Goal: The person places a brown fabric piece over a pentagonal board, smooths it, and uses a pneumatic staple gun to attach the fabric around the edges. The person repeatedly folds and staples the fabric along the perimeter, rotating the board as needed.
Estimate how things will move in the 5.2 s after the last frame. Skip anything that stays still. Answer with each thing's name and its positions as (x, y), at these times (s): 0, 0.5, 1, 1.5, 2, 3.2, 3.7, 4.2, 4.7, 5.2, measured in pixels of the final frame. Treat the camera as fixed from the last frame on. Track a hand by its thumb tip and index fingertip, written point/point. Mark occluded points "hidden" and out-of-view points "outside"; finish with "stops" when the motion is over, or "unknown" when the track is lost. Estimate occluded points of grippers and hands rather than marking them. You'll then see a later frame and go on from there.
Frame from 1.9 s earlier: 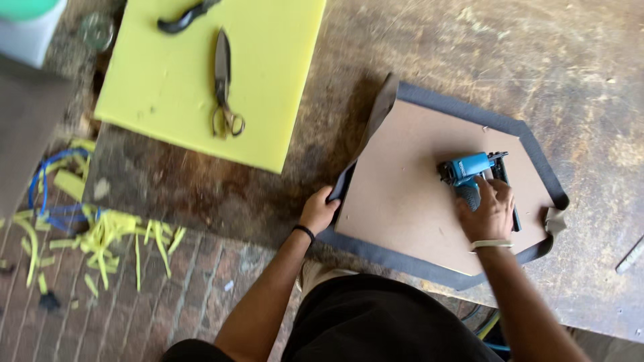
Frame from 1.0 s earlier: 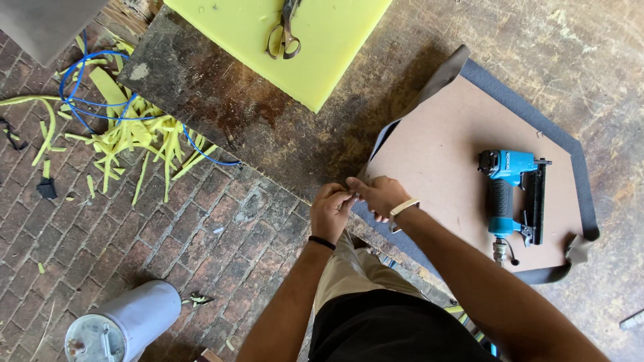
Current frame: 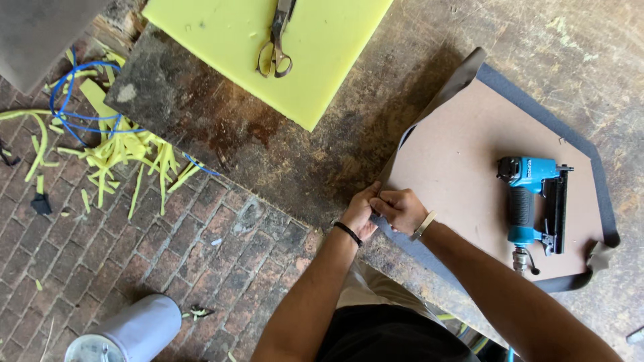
pentagonal board covered in brown fabric: (485, 181) (483, 189) (486, 189) (494, 187) (512, 193) (480, 204) (467, 202) (489, 183) outside outside
blue pneumatic staple gun: (533, 198) (533, 202) (402, 222) (447, 211) (593, 271) outside outside outside outside hidden
left hand: (379, 187)/(389, 189) (392, 200)/(391, 188) (388, 202)/(387, 187) (393, 206)/(390, 190) (453, 134)/(438, 118) (415, 123)/(418, 115) (489, 61)/(484, 53) (519, 94)/(506, 91) (611, 102)/outside outside
right hand: (375, 203)/(380, 215) (501, 212)/(553, 191) (400, 215)/(410, 218) (428, 213)/(438, 212) (523, 265)/(534, 267) (574, 285)/(626, 280) (546, 254)/(588, 254) (560, 222)/(618, 237) outside outside

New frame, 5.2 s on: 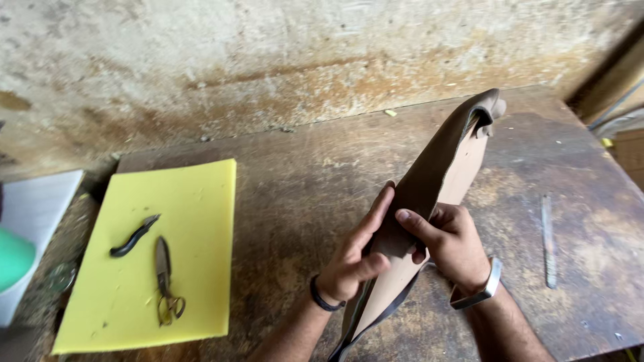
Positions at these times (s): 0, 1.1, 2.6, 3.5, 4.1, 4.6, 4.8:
pentagonal board covered in brown fabric: (428, 211) (458, 199) (438, 270) (350, 305) (351, 300) (366, 291) (370, 290)
blue pneumatic staple gun: hidden (479, 274) (502, 281) (502, 285) (502, 285) (502, 285) (496, 281)
left hand: (376, 253)/(386, 195) (445, 185)/(437, 143) (411, 271)/(404, 207) (343, 236)/(359, 217) (354, 214)/(369, 236) (375, 235)/(379, 224) (381, 233)/(394, 211)
right hand: (408, 216)/(403, 226) (457, 262)/(468, 257) (479, 280)/(493, 253) (366, 230)/(372, 215) (374, 221)/(373, 240) (430, 246)/(434, 245) (469, 295)/(488, 267)

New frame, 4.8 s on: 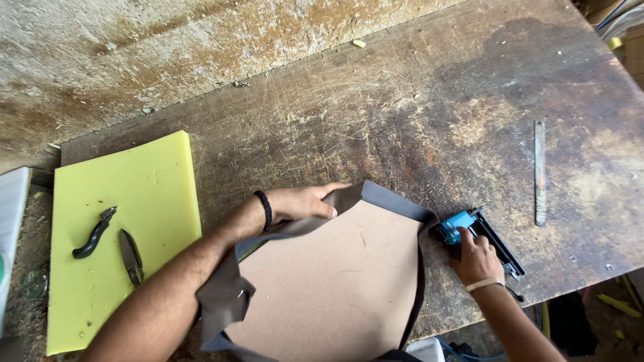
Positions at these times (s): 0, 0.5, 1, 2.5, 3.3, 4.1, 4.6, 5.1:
pentagonal board covered in brown fabric: (327, 282) (321, 289) (325, 296) (327, 283) (324, 279) (308, 292) (295, 269) (259, 275)
blue pneumatic staple gun: (475, 244) (440, 243) (399, 226) (439, 253) (454, 227) (290, 256) (410, 231) (402, 273)
left hand: (335, 218)/(352, 188) (337, 224)/(360, 191) (339, 227)/(352, 197) (270, 235)/(274, 218) (262, 247)/(261, 207) (269, 235)/(266, 196) (254, 219)/(254, 174) (178, 195)/(255, 180)
right hand: (446, 262)/(467, 230) (430, 251)/(438, 247) (392, 237)/(390, 232) (270, 238)/(266, 232) (441, 240)/(469, 220) (296, 266)/(311, 266) (398, 238)/(412, 237) (329, 252)/(336, 223)

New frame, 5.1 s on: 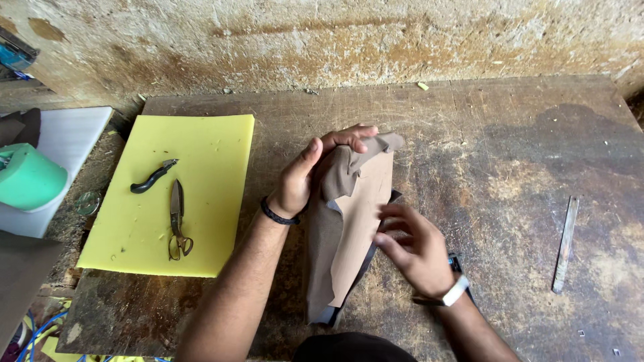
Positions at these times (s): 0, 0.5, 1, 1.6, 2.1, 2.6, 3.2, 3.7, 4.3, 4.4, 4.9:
pentagonal board covered in brown fabric: (350, 223) (335, 217) (328, 218) (356, 233) (356, 241) (352, 234) (353, 225) (342, 232) (348, 241) (349, 242) (358, 241)
blue pneumatic staple gun: (458, 274) (458, 274) (458, 274) (444, 282) (433, 215) (420, 190) (428, 189) (426, 192) (461, 180) (466, 181) (455, 193)
left hand: (318, 142)/(366, 151) (313, 144)/(346, 145) (329, 162)/(326, 129) (346, 167)/(342, 127) (352, 177)/(350, 135) (352, 174)/(346, 130) (368, 124)/(376, 133) (362, 164)/(360, 165) (369, 176)/(377, 157) (370, 177)/(378, 154) (359, 156)/(346, 178)
right hand: (382, 241)/(390, 220) (339, 184)/(343, 205) (348, 165)/(344, 164) (427, 287)/(453, 274) (421, 227)/(421, 198) (404, 204)/(403, 182) (405, 203)/(407, 190) (399, 207)/(403, 200) (428, 188)/(436, 190) (430, 188)/(436, 190) (425, 207)/(425, 200)

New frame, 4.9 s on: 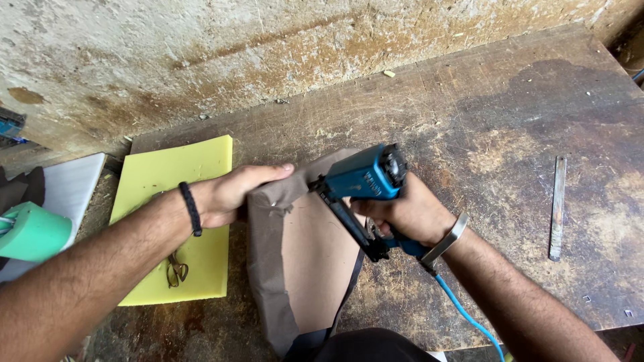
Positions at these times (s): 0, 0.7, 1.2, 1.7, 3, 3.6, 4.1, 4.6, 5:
pentagonal board covered in brown fabric: (307, 251) (309, 267) (310, 268) (311, 274) (307, 284) (330, 300) (337, 307) (339, 281) (345, 272)
blue pneumatic staple gun: (364, 196) (362, 202) (361, 215) (412, 228) (365, 343) (419, 290) outside outside outside
left hand: (290, 169)/(292, 189) (302, 194)/(306, 190) (301, 180)/(312, 184) (247, 221)/(287, 183) (290, 297)/(244, 255) (310, 293)/(264, 261) (325, 293)/(278, 257) (332, 317)/(281, 282) (343, 320)/(291, 292)
right hand: (359, 209)/(361, 201) (354, 208)/(358, 204) (348, 227)/(349, 215) (403, 243)/(413, 232) (332, 244)/(332, 257) (404, 273)/(412, 264) (391, 293)/(397, 271) (396, 337)/(401, 318) (400, 346)/(404, 327)

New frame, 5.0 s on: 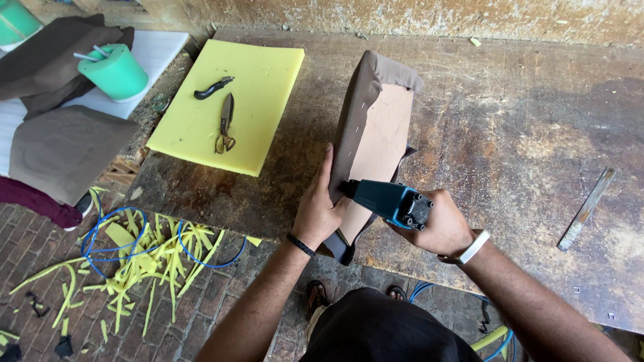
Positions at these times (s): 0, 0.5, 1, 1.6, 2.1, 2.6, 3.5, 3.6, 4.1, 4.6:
pentagonal board covered in brown fabric: (372, 151) (376, 146) (335, 149) (318, 163) (344, 115) (324, 127) (308, 114) (305, 116) (308, 130) (302, 144)
blue pneumatic staple gun: (390, 204) (439, 197) (462, 219) (460, 219) (460, 219) (460, 219) (460, 219) (460, 219) (460, 219) (453, 219)
left hand: (355, 193)/(325, 146) (350, 197)/(325, 157) (302, 179)/(297, 177) (275, 212)/(285, 205) (260, 195)/(275, 185) (298, 137)/(322, 138) (276, 58)/(309, 71) (278, 55)/(316, 54) (299, 85)/(312, 74) (282, 107)/(289, 90)
right hand: (393, 224)/(402, 214) (425, 212)/(436, 206) (439, 227)/(442, 212) (381, 162)/(388, 182) (357, 58)/(392, 49) (315, 94)/(326, 68) (310, 65)/(310, 88) (306, 69)/(306, 90) (300, 84)/(300, 102) (432, 236)/(464, 220)

